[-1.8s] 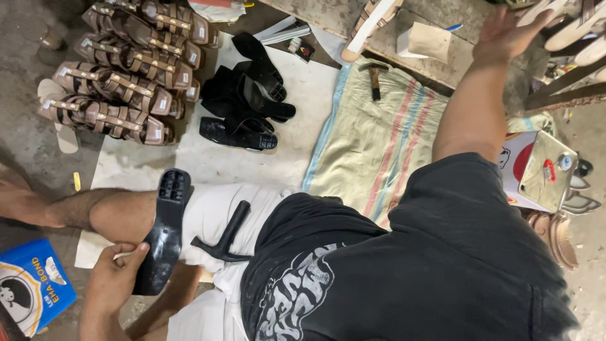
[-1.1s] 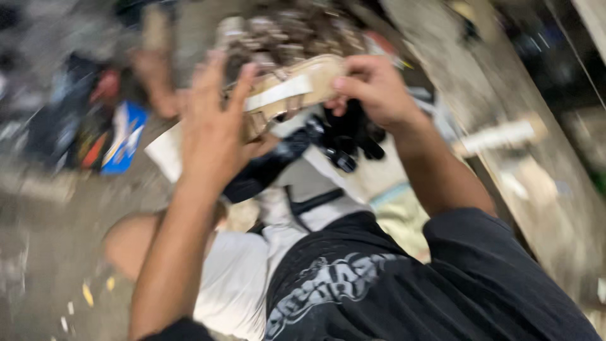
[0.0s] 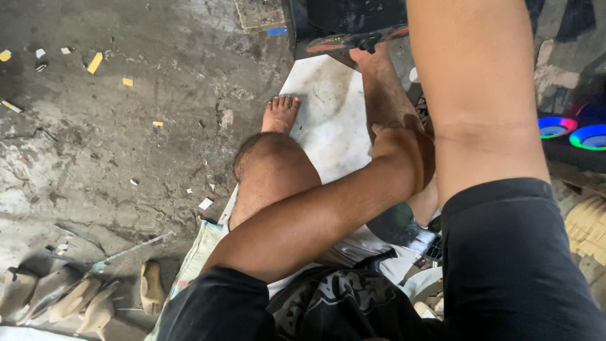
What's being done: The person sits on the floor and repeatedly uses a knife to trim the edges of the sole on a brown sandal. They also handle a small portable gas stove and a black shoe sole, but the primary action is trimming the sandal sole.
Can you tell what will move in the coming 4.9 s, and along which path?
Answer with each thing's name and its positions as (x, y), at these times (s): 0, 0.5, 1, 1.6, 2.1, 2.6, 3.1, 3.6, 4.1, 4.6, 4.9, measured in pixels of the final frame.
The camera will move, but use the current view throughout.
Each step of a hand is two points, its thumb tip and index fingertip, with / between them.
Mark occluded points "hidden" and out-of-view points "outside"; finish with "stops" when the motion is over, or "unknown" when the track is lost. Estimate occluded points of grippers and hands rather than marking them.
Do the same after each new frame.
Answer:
black shoe sole: (407, 230) (407, 230) (407, 230) (407, 230) (398, 196) (405, 200) (459, 268) (383, 256) (386, 259) (382, 260) (381, 261)
brown strappy sandal: hidden hidden (452, 80) (441, 160) (438, 180) (417, 184) (385, 246) (376, 243) (370, 255) (374, 250) (379, 257)
left hand: (415, 175)/(423, 133) (410, 143)/(407, 109) (434, 17)/outside (471, 141)/(476, 114) (413, 253)/(420, 259) (399, 251)/(407, 259) (384, 227)/(390, 176) (366, 225)/(386, 197) (372, 239)/(395, 214) (394, 257)/(395, 216) (393, 253)/(394, 217)

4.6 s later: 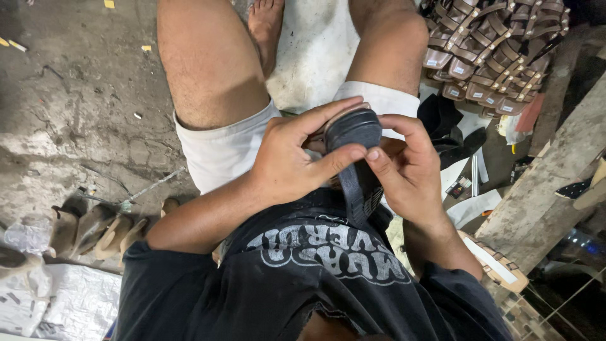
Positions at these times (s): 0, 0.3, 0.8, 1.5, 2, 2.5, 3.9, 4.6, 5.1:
black shoe sole: (354, 163) (376, 161) (368, 134) (391, 139) (396, 126) (394, 120) (416, 134) (399, 83) (372, 75)
brown strappy sandal: (339, 150) (346, 158) (375, 120) (369, 120) (374, 113) (377, 95) (375, 124) (367, 100) (342, 87)
left hand: (356, 151)/(356, 97) (357, 148)/(358, 101) (312, 104)/(307, 69) (363, 176)/(347, 151) (375, 147)/(348, 110) (371, 121)/(364, 118) (371, 130)/(376, 114) (354, 87)/(347, 60) (393, 112)/(393, 104)
right hand: (372, 151)/(379, 123) (372, 154)/(379, 118) (391, 181)/(397, 161) (401, 121)/(412, 93) (410, 117)/(439, 98) (408, 103)/(439, 86) (402, 138)/(420, 117) (391, 118)/(411, 101) (397, 116)/(410, 102)

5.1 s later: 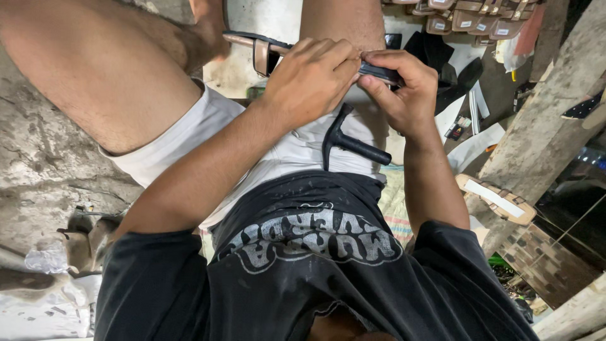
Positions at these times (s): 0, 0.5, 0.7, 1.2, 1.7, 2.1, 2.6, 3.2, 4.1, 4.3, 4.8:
black shoe sole: (295, 50) (294, 55) (336, 62) (423, 57) (383, 100) (323, 165) (317, 136) (312, 140) (327, 134) stops
brown strappy sandal: (289, 59) (287, 64) (281, 57) (405, 80) (378, 127) (321, 176) (318, 147) (315, 152) (341, 160) stops
left hand: (353, 77)/(352, 67) (355, 81)/(349, 71) (352, 81)/(343, 59) (388, 110)/(406, 67) (356, 177)/(340, 140) (326, 185)/(291, 154) (314, 161)/(296, 129) (299, 167)/(295, 139) (316, 193)/(308, 158) (320, 195)/(306, 160) (320, 206)/(308, 163)
right hand: (361, 80)/(372, 59) (387, 84)/(384, 61) (389, 78)/(389, 60) (412, 94)/(420, 52) (403, 77)/(405, 52) (334, 171)/(330, 140) (316, 153)/(316, 131) (318, 152)/(323, 140) (342, 155)/(351, 138) stops

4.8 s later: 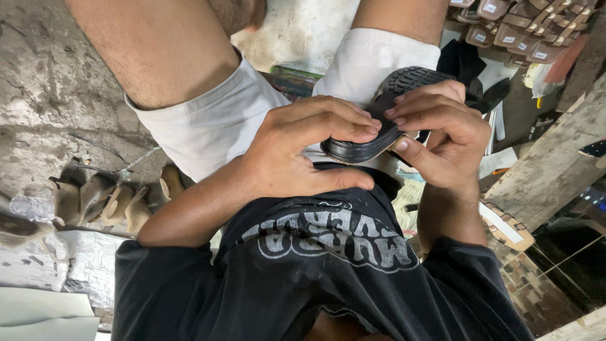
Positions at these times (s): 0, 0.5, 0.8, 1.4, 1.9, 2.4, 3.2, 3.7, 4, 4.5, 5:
black shoe sole: (383, 111) (316, 20) hidden hidden hidden (347, 106) (330, 123) (338, 124) (348, 120) (339, 118) (342, 115)
brown strappy sandal: (393, 142) (375, 14) (400, 27) (337, 72) (329, 72) (324, 106) (313, 120) (320, 122) (330, 121) (314, 122) (321, 122)
black T-shaped cobbler's hammer: (400, 159) (400, 159) (400, 159) hidden hidden (372, 136) (378, 182) (385, 172) (390, 163) (393, 161) (401, 159)
left hand: (366, 184)/(366, 137) (297, 68)/(297, 48) (343, 124)/(326, 72) (315, 53)/(313, 5) (294, 22)/outside (332, 113)/(309, 15) (320, 174)/(313, 59) (321, 176)/(328, 73) (336, 178)/(342, 92) (322, 156)/(330, 98) (325, 151)/(330, 83)
right hand: (390, 139)/(401, 122) (370, 125)/(362, 106) (385, 72)/(385, 46) (358, 103)/(350, 104) (350, 106)/(345, 94) (375, 147)/(364, 114) (347, 177)/(350, 169) (350, 179)/(353, 169) (352, 184)/(348, 173) (359, 171)/(359, 159) (351, 169)/(351, 156)

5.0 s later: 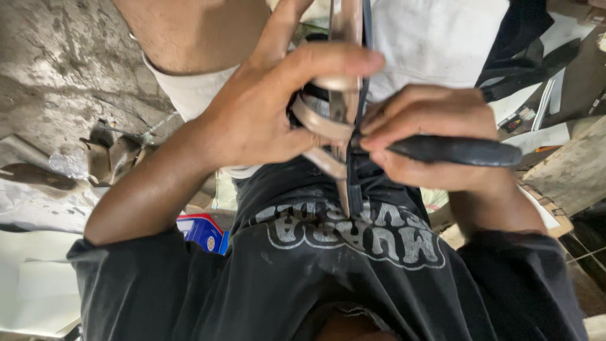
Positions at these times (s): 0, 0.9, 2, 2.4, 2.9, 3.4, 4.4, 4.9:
black shoe sole: (364, 95) (363, 104) (387, 123) (393, 85) (400, 89) (366, 147) (373, 134) (351, 94)
brown strappy sandal: (339, 102) (337, 103) (350, 135) (355, 93) (363, 84) (347, 143) (347, 127) (331, 94)
black T-shaped cobbler's hammer: (431, 149) (451, 123) (499, 127) (496, 109) (499, 145) (425, 158) (422, 158) (410, 167)
left hand: (343, 136)/(350, 55) (345, 125)/outside (377, 138)/(388, 46) (380, 90)/(388, 45) (374, 131)/(393, 18) (353, 162)/(381, 120) (371, 158)/(382, 97) (337, 152)/(335, 21)
right hand: (371, 157)/(372, 142) (390, 131)/(391, 114) (420, 147)/(421, 127) (429, 115)/(435, 91) (430, 150)/(437, 128) (389, 166)/(389, 158) (376, 174)/(385, 129) (365, 178)/(371, 153)

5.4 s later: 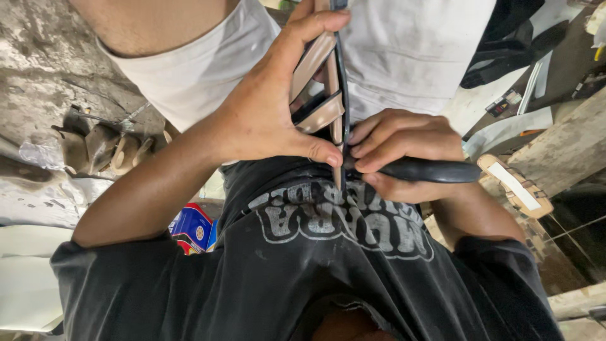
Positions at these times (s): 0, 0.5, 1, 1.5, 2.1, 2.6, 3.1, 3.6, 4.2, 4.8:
black shoe sole: (345, 85) (353, 86) (354, 74) (357, 80) (359, 99) (348, 106) (370, 115) hidden hidden hidden
brown strappy sandal: (324, 87) (333, 91) (334, 96) (334, 106) (334, 120) (329, 124) (345, 131) (366, 66) outside hidden
black T-shaped cobbler's hammer: (409, 170) (420, 159) (419, 158) (428, 145) (434, 148) (444, 136) (464, 133) (415, 98) (405, 88) (388, 85)
left hand: (335, 164)/(333, 25) (344, 178)/(358, 56) (345, 167)/(361, 84) (338, 163)/(350, 110) (325, 141)/(316, 3) (322, 134)/(314, 11) (343, 133)/(348, 32) (278, 29)/(377, 5) unknown
right hand: (364, 175)/(367, 165) (373, 183)/(374, 172) (374, 169)/(374, 158) (380, 168)/(379, 156) (391, 163)/(389, 147) (385, 155)/(385, 142) (387, 148)/(388, 134) (405, 107)/(415, 64) (402, 99)/(416, 72) (374, 83)/(377, 59)

